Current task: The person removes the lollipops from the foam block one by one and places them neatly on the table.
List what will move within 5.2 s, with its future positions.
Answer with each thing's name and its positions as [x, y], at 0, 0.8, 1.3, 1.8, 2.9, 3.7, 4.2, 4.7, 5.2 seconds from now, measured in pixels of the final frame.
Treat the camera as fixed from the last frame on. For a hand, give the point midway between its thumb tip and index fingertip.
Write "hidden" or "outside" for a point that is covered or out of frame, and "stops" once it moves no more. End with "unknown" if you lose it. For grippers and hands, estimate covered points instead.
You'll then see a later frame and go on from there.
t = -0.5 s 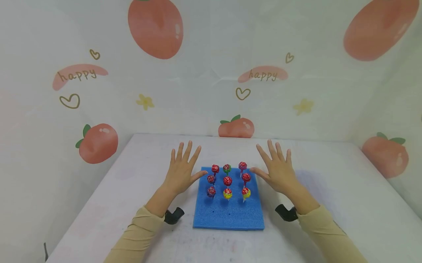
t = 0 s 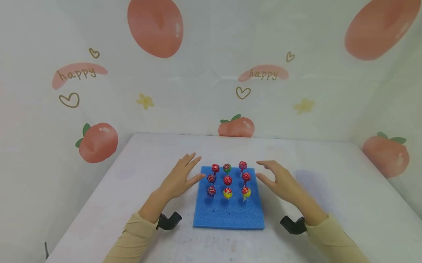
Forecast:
yellow-wrapped lollipop: [246, 192] [246, 192] [246, 193] [246, 193] [248, 185] [255, 178] [259, 176] [263, 173] [266, 173]
right hand: [256, 171] [245, 199] [243, 202] [242, 201] [244, 192] [251, 188] [256, 185] [260, 182] [263, 182]

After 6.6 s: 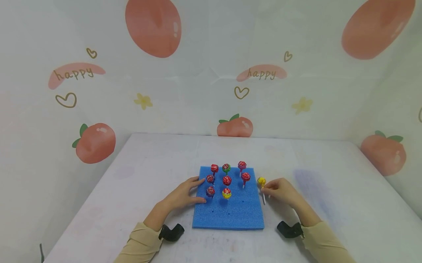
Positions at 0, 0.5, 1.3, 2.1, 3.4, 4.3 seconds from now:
right hand: [261, 194] [261, 194] [260, 195] [258, 190] [242, 187] [242, 184]

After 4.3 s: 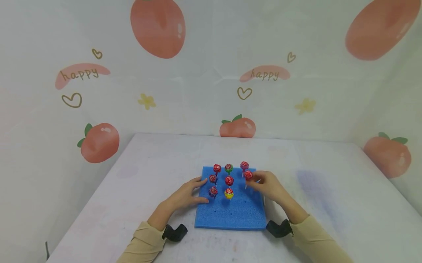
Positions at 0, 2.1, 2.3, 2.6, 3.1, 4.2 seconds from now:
red-wrapped lollipop: [248, 175] [258, 175] [260, 175] [263, 175] [267, 176] [271, 180]
right hand: [245, 184] [256, 184] [257, 184] [260, 185] [265, 187] [270, 191]

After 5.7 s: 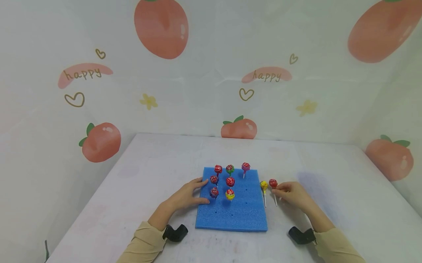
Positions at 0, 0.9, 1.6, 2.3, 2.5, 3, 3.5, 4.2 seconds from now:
right hand: [273, 194] [272, 196] [272, 196] [272, 196] [272, 196] [273, 195] [269, 188] [253, 174]

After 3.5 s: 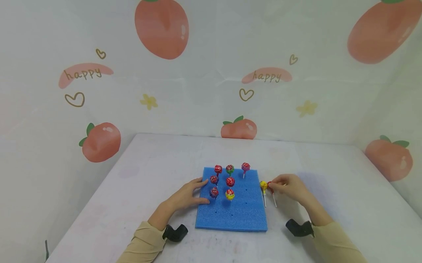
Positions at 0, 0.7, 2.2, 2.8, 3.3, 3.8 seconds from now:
right hand: [269, 188] [253, 174] [242, 175] [243, 170] [244, 171] [247, 172]

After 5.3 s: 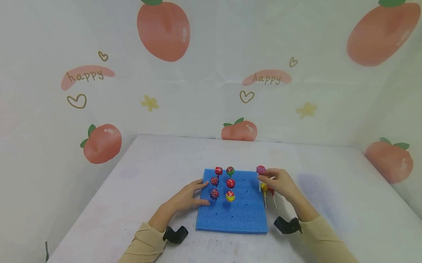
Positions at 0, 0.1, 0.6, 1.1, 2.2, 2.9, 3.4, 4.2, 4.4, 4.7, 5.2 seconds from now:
pink-wrapped lollipop: [260, 170] [262, 170] [265, 172] [268, 173] [274, 175] [278, 177] [280, 177] [281, 180] [281, 181] stops
right hand: [258, 178] [258, 178] [262, 180] [265, 182] [272, 185] [275, 186] [278, 188] [279, 190] [279, 191] [279, 193] [279, 195]

